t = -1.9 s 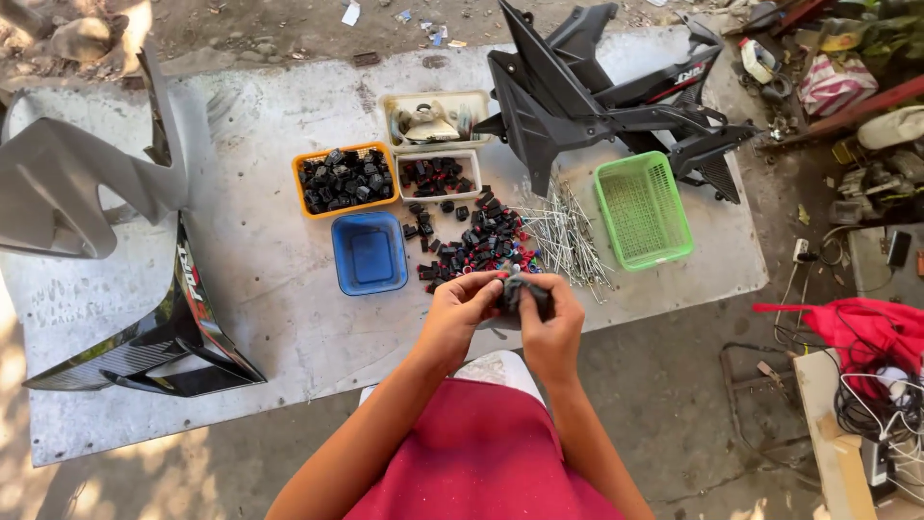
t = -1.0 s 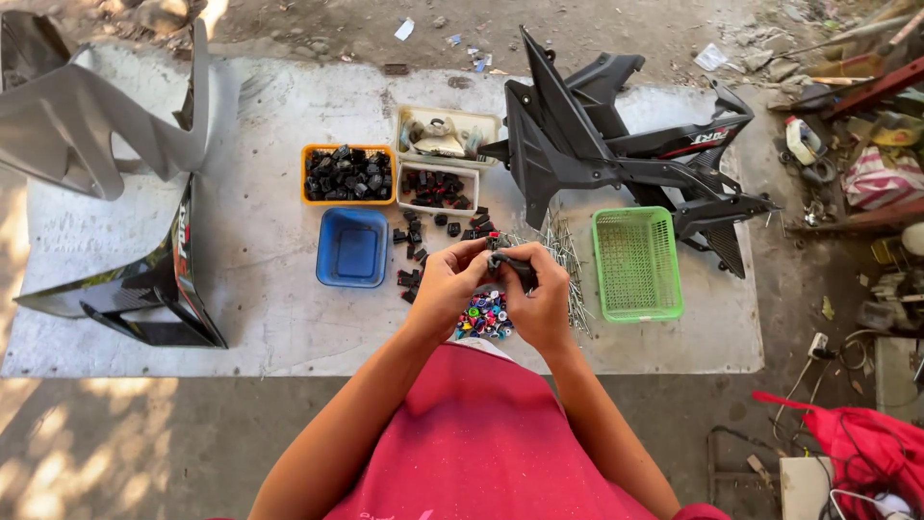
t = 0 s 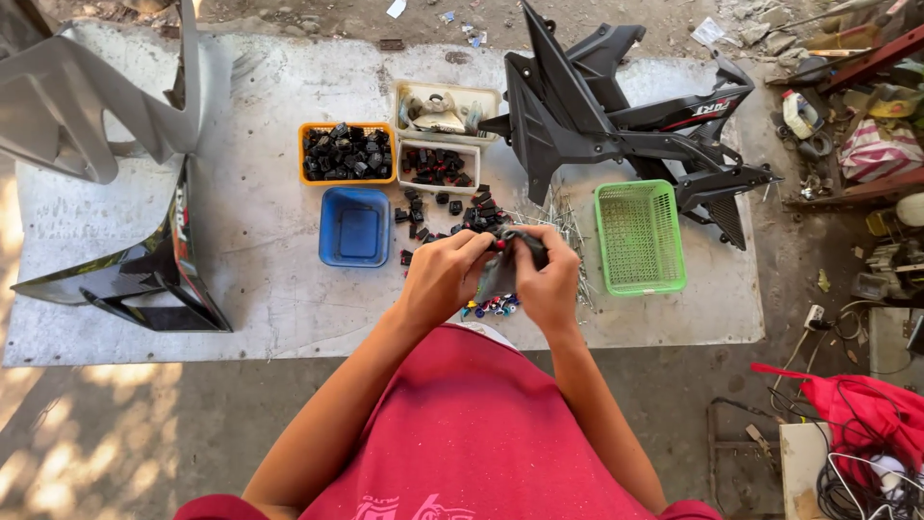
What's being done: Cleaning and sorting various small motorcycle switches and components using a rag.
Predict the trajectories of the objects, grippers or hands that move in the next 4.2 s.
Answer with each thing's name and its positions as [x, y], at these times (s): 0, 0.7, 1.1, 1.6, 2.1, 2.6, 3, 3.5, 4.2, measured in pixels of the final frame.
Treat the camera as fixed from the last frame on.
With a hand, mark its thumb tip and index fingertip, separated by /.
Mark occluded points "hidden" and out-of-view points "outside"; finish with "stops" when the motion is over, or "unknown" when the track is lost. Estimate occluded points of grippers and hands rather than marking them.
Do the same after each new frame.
gray-blue rag: [505, 263] [461, 251] [444, 245] [461, 251] [458, 258] [438, 273] [398, 283] [403, 273] [468, 268]
black switch with red button: [500, 244] [452, 236] hidden hidden hidden hidden hidden hidden hidden
black switch with red button: hidden hidden hidden hidden [451, 212] [421, 262] [378, 260] [410, 250] [461, 234]
left hand: [488, 250]/[490, 246] [447, 239]/[450, 236] [422, 171]/[415, 169] [458, 209]/[450, 206] [459, 211]/[454, 209] [430, 278]/[425, 248] [393, 281]/[383, 240] [410, 267]/[410, 253] [458, 243]/[464, 227]
right hand: [514, 245]/[505, 234] [484, 241]/[477, 240] [486, 230]/[490, 224] [481, 246]/[482, 225] [481, 250]/[483, 240] [435, 266]/[431, 258] [412, 269]/[410, 261] [411, 263]/[412, 258] [485, 248]/[479, 242]

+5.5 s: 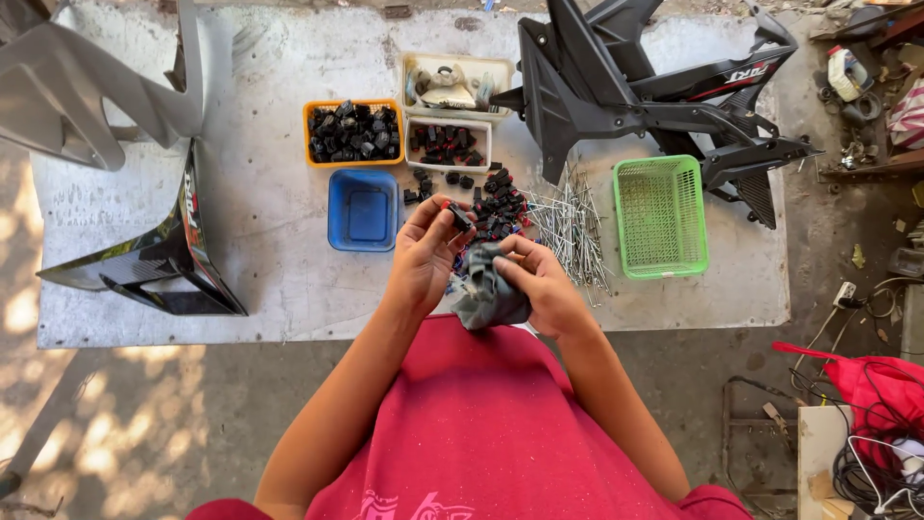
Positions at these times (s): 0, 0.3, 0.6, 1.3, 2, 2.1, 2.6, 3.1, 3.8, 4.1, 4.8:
gray-blue rag: [487, 289] [475, 295] [471, 298] [479, 261] [482, 254] [483, 252] [458, 288] [455, 262] [509, 212] [494, 224] [462, 222]
black switch with red button: [459, 217] [468, 241] hidden hidden hidden hidden hidden hidden hidden hidden hidden
left hand: [448, 215]/[450, 205] [457, 238]/[456, 226] [466, 277]/[468, 269] [460, 184]/[459, 184] [477, 227]/[474, 223] [475, 247]/[475, 241] [447, 289]/[458, 283] [443, 251]/[454, 241] [490, 207]/[497, 198] [475, 205]/[486, 196] [455, 223]/[455, 205]
right hand: [496, 264]/[491, 260] [492, 266]/[486, 262] [478, 280]/[473, 274] [497, 240]/[489, 241] [497, 242]/[492, 241] [495, 247]/[495, 237] [461, 283]/[458, 276] [446, 266]/[460, 260] [506, 214]/[510, 221] [493, 210]/[500, 216] [458, 221]/[454, 214]

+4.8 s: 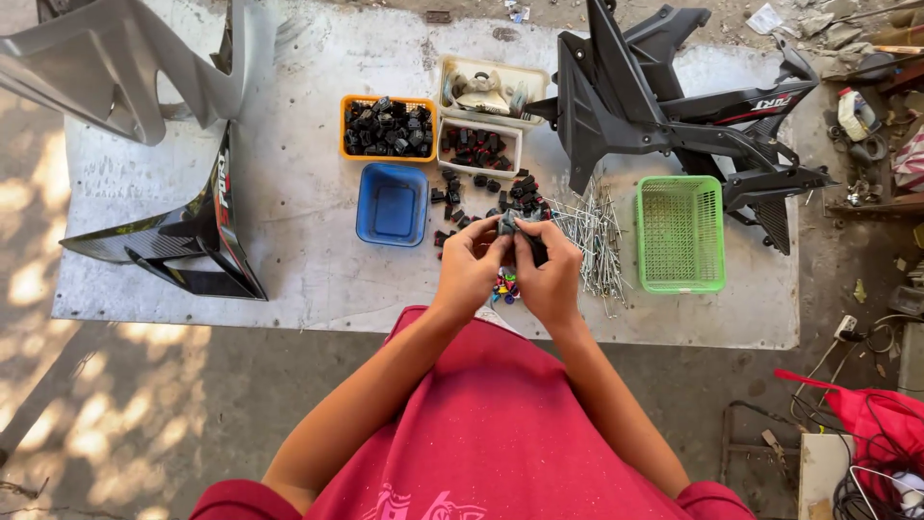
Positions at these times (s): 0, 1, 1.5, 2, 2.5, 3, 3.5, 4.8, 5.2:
gray-blue rag: [517, 235] [501, 237] [512, 266] [507, 256] [507, 257] [494, 264] [498, 270] [523, 313] [491, 314]
black switch with red button: hidden [486, 239] [459, 194] hidden hidden hidden hidden hidden hidden
small black switch: [479, 181] [479, 181] [479, 181] [479, 181] [488, 200] [489, 226] [491, 283] [507, 283] [469, 265]
left hand: [509, 236]/[509, 218] [485, 242]/[490, 230] [465, 199]/[463, 199] [476, 182]/[469, 176] [491, 217]/[486, 205] [478, 271]/[487, 274] [469, 263]/[489, 275] [533, 261]/[516, 283] [496, 238]/[482, 275]
right hand: [515, 235]/[512, 228] [504, 236]/[497, 235] [526, 264]/[520, 263] [518, 243]/[515, 240] [520, 247]/[519, 238] [496, 281]/[492, 270] [501, 269]/[498, 267] [505, 277]/[499, 281] [469, 288]/[469, 307]

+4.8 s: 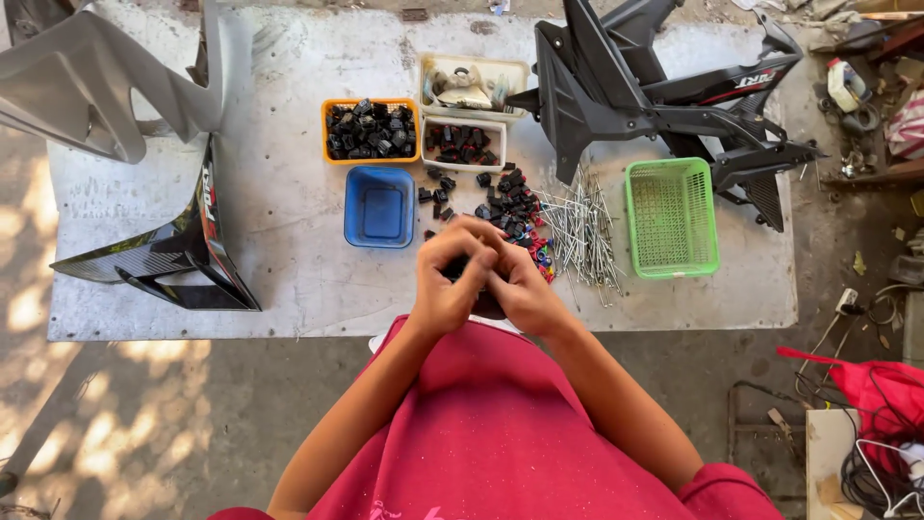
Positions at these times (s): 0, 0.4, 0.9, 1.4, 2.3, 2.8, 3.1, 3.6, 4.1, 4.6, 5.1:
gray-blue rag: [487, 299] [455, 302] [440, 228] [469, 235] [473, 234] [480, 252] [483, 273] [483, 251] [468, 240] [507, 171] [479, 219]
small black switch: [455, 267] [421, 255] [383, 195] [367, 169] hidden hidden hidden hidden hidden hidden hidden
bunch of small black switches: [432, 195] [432, 195] [432, 195] [432, 195] [439, 234] [442, 255] [458, 247] [468, 261] [472, 232] [479, 177] hidden
left hand: [491, 244]/[477, 269] [453, 222]/[443, 262] [417, 204]/[416, 166] [378, 165]/[374, 171] [434, 184]/[433, 175] [447, 251]/[443, 242] [465, 247]/[450, 230] [460, 249]/[476, 252] [442, 237]/[454, 249] [466, 155]/[493, 155] [447, 155]/[481, 165]
right hand: [470, 263]/[463, 268] [433, 277]/[433, 296] [428, 240]/[425, 235] [473, 248]/[472, 252] [479, 244]/[477, 248] [490, 263]/[489, 257] [497, 282]/[496, 279] [488, 273]/[487, 264] [472, 244]/[466, 237] [521, 182]/[518, 181] [478, 223]/[477, 222]

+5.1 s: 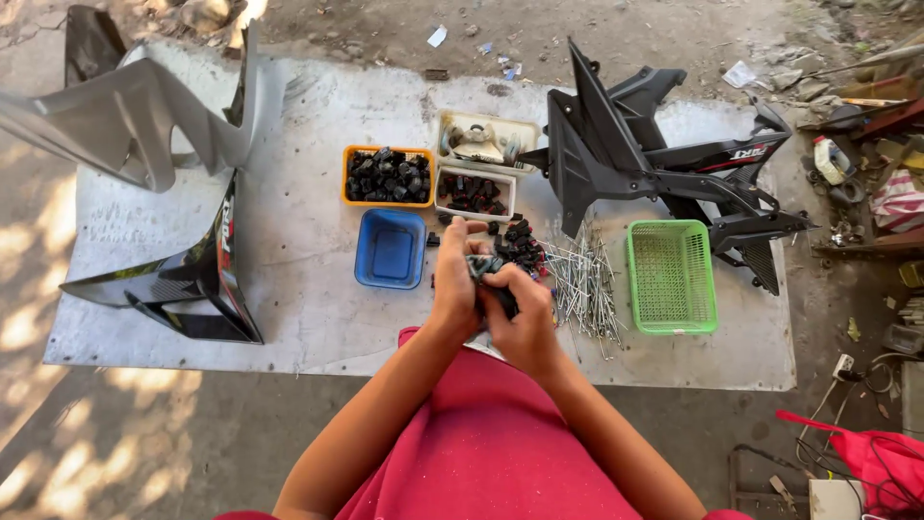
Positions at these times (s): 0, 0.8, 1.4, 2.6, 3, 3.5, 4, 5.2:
gray-blue rag: [488, 277] [487, 311] [520, 289] [454, 302] [455, 297] [466, 302] [488, 312] [576, 320]
small black switch: [449, 227] [449, 227] [449, 227] [449, 227] [449, 227] hidden hidden [566, 332]
left hand: [461, 217]/[492, 227] [471, 227]/[490, 246] [538, 283]/[531, 256] [362, 191]/[356, 183] [389, 196]/[367, 179] [442, 233]/[440, 228] [473, 300]/[491, 316] [558, 281]/[570, 262]
right hand: [488, 281]/[487, 281] [487, 308]/[482, 309] [517, 277]/[506, 280] [472, 296]/[471, 290] [471, 290]/[468, 283] [483, 304]/[493, 295] [483, 316]/[483, 310] [557, 312]/[554, 309]

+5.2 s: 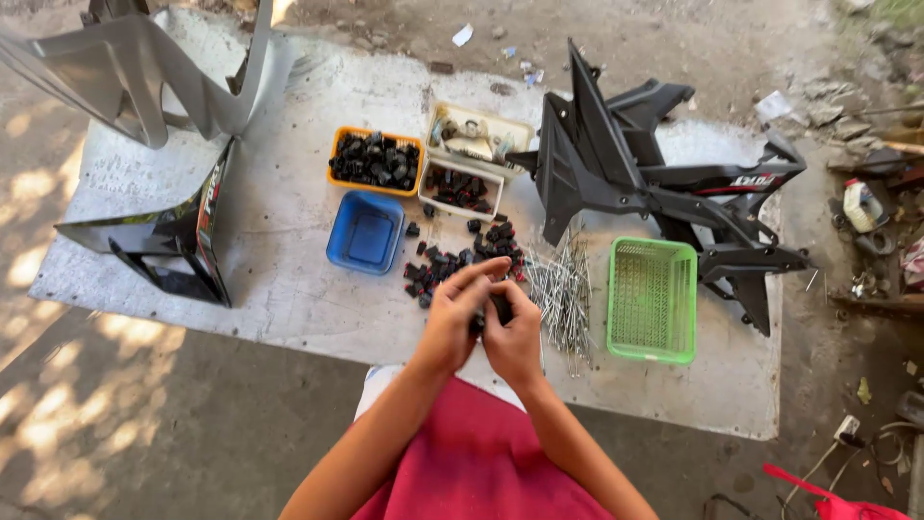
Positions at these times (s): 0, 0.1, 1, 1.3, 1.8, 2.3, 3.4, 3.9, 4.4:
gray-blue rag: [489, 311] [488, 303] [389, 269] [354, 264] [381, 218] [418, 248] [433, 244] [406, 291] [403, 262]
small black switch: [476, 321] [478, 305] hidden hidden hidden [381, 135] hidden hidden hidden
small black switch: [474, 225] [474, 225] [474, 225] [474, 225] [474, 225] [474, 225] [419, 235] hidden hidden
left hand: [475, 270]/[493, 253] [482, 277]/[496, 249] [367, 223]/[393, 213] [330, 194]/[351, 222] [375, 195]/[375, 191] [385, 137]/[379, 127] [432, 226]/[429, 226] [383, 261]/[417, 271] [376, 224]/[420, 222]
right hand: [473, 300]/[469, 297] [478, 306]/[472, 301] [395, 271]/[391, 263] [351, 270]/[351, 261] [376, 223]/[373, 216] [430, 260]/[427, 257] [450, 256]/[456, 250] [405, 293]/[395, 277] [398, 264]/[386, 258]

